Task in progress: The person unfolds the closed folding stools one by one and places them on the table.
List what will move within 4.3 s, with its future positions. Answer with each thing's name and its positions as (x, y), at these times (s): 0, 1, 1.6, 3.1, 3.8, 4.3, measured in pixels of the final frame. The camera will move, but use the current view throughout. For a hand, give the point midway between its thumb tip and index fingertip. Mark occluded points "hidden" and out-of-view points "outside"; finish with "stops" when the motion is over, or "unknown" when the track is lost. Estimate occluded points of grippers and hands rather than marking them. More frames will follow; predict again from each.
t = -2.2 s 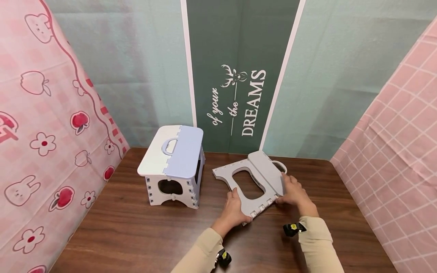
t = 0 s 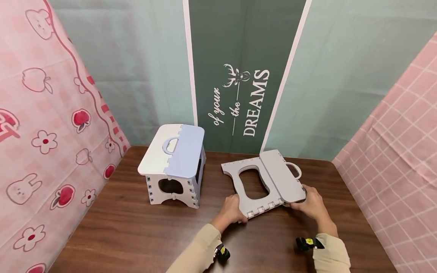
gray folding stool: (265, 182) (273, 180) (276, 177) (280, 171) (280, 169) (279, 167)
left hand: (248, 215) (250, 213) (252, 211) (256, 208) (257, 205) (258, 205)
right hand: (304, 197) (314, 196) (317, 191) (316, 183) (314, 180) (310, 177)

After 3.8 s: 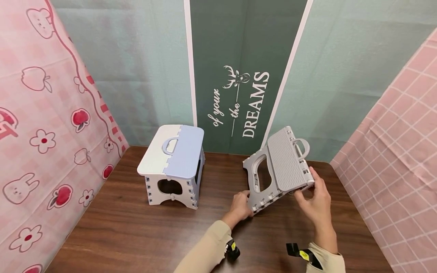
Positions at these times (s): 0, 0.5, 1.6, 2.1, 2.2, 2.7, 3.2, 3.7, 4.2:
gray folding stool: (279, 170) (278, 169) (273, 166) (271, 165) (270, 165) (269, 165) (267, 164) stops
left hand: (256, 206) (257, 206) (261, 206) (261, 205) (261, 205) (261, 205) (263, 202) (265, 194) (264, 196)
right hand: (312, 181) (308, 178) (296, 176) (292, 175) (291, 175) (289, 174) (287, 174) (285, 174) (283, 173)

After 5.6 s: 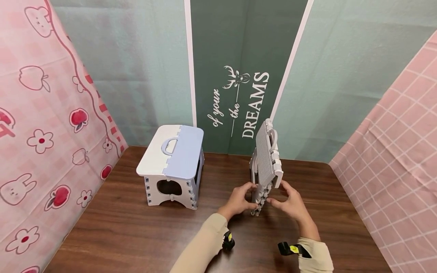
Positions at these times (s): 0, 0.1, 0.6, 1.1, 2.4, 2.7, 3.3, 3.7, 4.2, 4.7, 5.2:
gray folding stool: (266, 165) (265, 165) (266, 165) (265, 166) (270, 168) (271, 168) (273, 169) stops
right hand: (277, 192) (276, 192) (270, 198) (268, 202) (284, 202) (286, 203) (291, 202) (294, 202) stops

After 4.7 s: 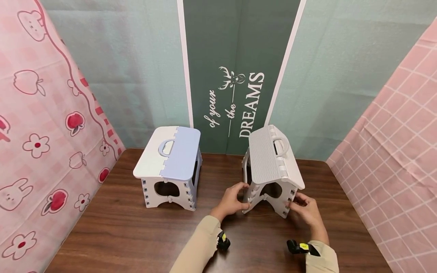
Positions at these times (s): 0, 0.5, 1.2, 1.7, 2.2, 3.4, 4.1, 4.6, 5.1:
left hand: (254, 198) (255, 199) (252, 197) (253, 186) (259, 178) (278, 179) (275, 182) stops
right hand: (294, 202) (293, 202) (301, 201) (306, 190) (306, 182) (293, 171) (290, 175) (288, 177) (285, 179)

